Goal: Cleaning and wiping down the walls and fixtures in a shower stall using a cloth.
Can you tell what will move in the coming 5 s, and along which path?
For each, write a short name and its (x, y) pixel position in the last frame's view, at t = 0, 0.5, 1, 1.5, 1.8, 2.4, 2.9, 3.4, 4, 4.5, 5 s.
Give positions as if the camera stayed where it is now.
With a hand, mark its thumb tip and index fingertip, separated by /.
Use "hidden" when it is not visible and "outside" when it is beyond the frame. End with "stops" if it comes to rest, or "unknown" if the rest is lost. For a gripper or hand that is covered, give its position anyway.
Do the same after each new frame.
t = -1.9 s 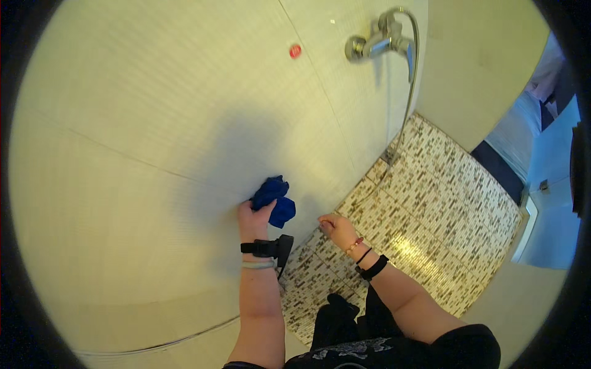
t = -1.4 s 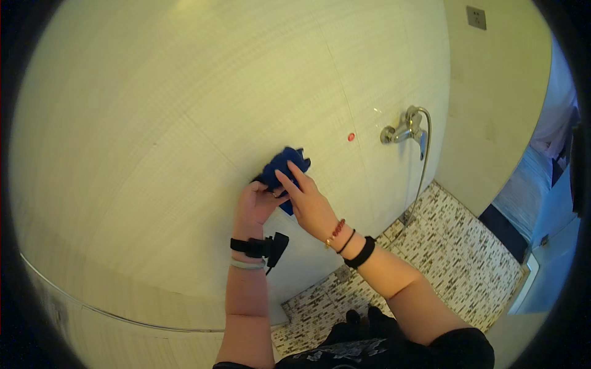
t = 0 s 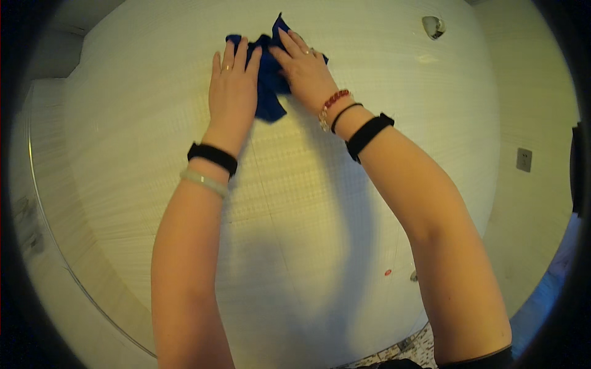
blue cleaning cloth: (271, 69) (263, 70) (267, 88) (267, 114) (270, 83) (273, 92) (276, 102) (261, 87) (262, 97) (267, 102) (260, 90)
left hand: (243, 73)/(258, 44) (257, 88)/(243, 57) (266, 120)/(248, 82) (260, 134)/(257, 98) (264, 95)/(258, 64) (271, 113)/(263, 76) (271, 126)/(268, 83) (261, 98)/(247, 65) (262, 115)/(248, 82) (270, 122)/(257, 84) (262, 101)/(246, 70)
right hand: (283, 67)/(271, 48) (270, 75)/(258, 51) (278, 99)/(263, 72) (283, 130)/(269, 102) (284, 92)/(273, 67) (288, 115)/(280, 84) (291, 121)/(279, 89) (275, 90)/(264, 66) (277, 110)/(265, 84) (283, 118)/(271, 88) (273, 100)/(264, 75)

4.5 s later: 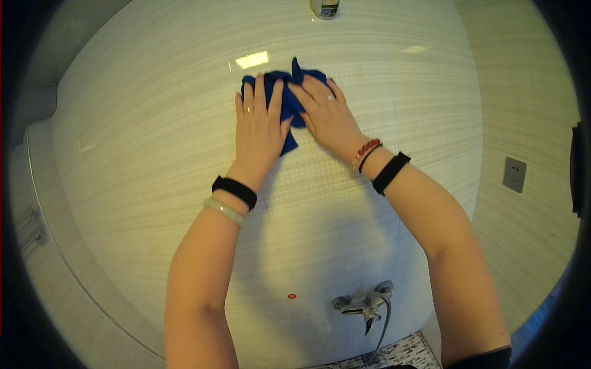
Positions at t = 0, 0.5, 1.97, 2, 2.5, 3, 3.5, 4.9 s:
blue cleaning cloth: (287, 99) (282, 87) (295, 94) (298, 94) (317, 166) (278, 101) (262, 101) (185, 39)
left hand: (288, 117)/(280, 80) (282, 97)/(271, 66) (293, 108)/(285, 72) (295, 112)/(288, 74) (314, 193)/(312, 156) (278, 125)/(268, 83) (262, 122)/(250, 85) (184, 48)/(172, 22)
right hand: (301, 114)/(293, 86) (294, 97)/(288, 72) (306, 106)/(301, 78) (308, 110)/(302, 81) (328, 191)/(324, 163) (290, 122)/(282, 86) (273, 120)/(265, 87) (193, 44)/(186, 21)

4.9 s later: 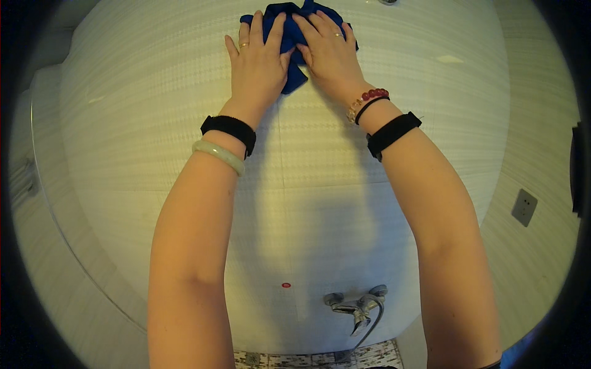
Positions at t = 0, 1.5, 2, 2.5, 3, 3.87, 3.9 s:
blue cleaning cloth: (294, 37) (283, 60) (245, 39) (225, 145) (208, 93) (177, 134) (178, 141)
left hand: (289, 46)/(283, 13) (271, 79)/(276, 40) (240, 51)/(236, 19) (222, 166)/(215, 131) (205, 113)/(198, 77) (178, 148)/(167, 121) (179, 156)/(167, 129)
right hand: (300, 45)/(299, 18) (287, 78)/(290, 47) (253, 51)/(252, 25) (232, 169)/(226, 137) (217, 109)/(211, 79) (184, 150)/(175, 125) (185, 158)/(175, 133)

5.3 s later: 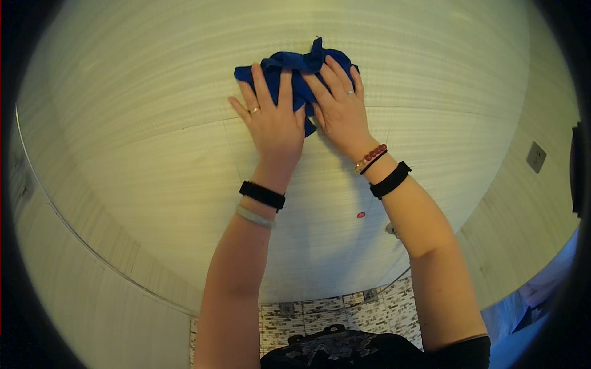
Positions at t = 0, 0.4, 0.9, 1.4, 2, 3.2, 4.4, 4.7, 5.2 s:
blue cleaning cloth: (298, 81) (313, 150) (322, 174) (361, 79) (359, 184) (403, 137) (438, 123) (419, 180) (444, 133)
left hand: (300, 104)/(286, 68) (311, 172)/(302, 151) (319, 195)/(314, 179) (358, 102)/(353, 68) (354, 201)/(350, 192) (395, 158)/(402, 136) (428, 141)/(441, 118) (410, 194)/(418, 180) (429, 145)/(447, 126)
right hand: (314, 101)/(305, 75) (326, 169)/(320, 155) (338, 190)/(332, 180) (373, 101)/(370, 76) (370, 199)/(370, 191) (411, 154)/(410, 141) (441, 140)/(444, 123) (422, 196)/(424, 186) (455, 146)/(450, 132)

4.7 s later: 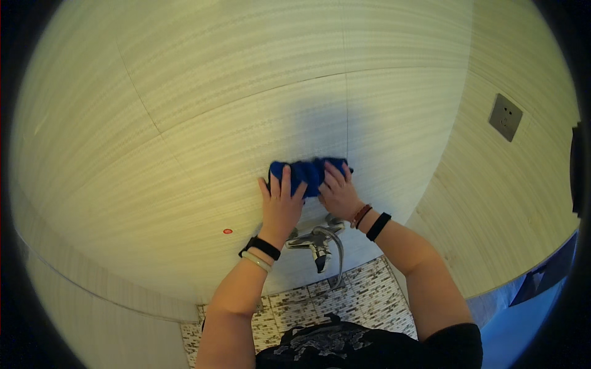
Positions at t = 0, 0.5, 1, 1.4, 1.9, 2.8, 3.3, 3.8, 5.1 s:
blue cleaning cloth: (308, 176) (306, 117) (318, 171) (324, 209) (271, 129) (283, 225) (196, 149) (249, 226) (214, 233)
left hand: (299, 195)/(302, 178) (285, 140)/(300, 107) (301, 188)/(311, 178) (310, 224)/(317, 217) (245, 149)/(261, 126) (273, 240)/(276, 231) (185, 168)/(183, 148) (241, 239)/(244, 233) (208, 245)/(208, 238)
right hand: (321, 194)/(316, 184) (340, 128)/(320, 112) (342, 178)/(333, 171) (341, 215)/(333, 212) (301, 144)/(288, 133) (301, 228)/(296, 225) (228, 151)/(210, 138) (270, 235)/(263, 229) (232, 240)/(218, 231)

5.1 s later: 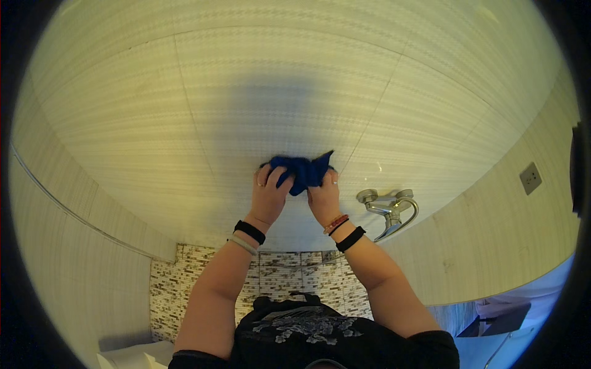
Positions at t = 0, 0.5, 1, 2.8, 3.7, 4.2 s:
blue cleaning cloth: (298, 173) (290, 136) (275, 133) (246, 198) (273, 203) (299, 191)
left hand: (284, 184)/(292, 177) (264, 150)/(278, 133) (255, 147)/(265, 132) (235, 209)/(235, 198) (269, 212)/(266, 207) (291, 205)/(292, 197)
right hand: (312, 186)/(305, 173) (304, 156)/(319, 128) (286, 153)/(283, 138) (259, 208)/(256, 201) (283, 214)/(280, 211) (309, 204)/(305, 196)

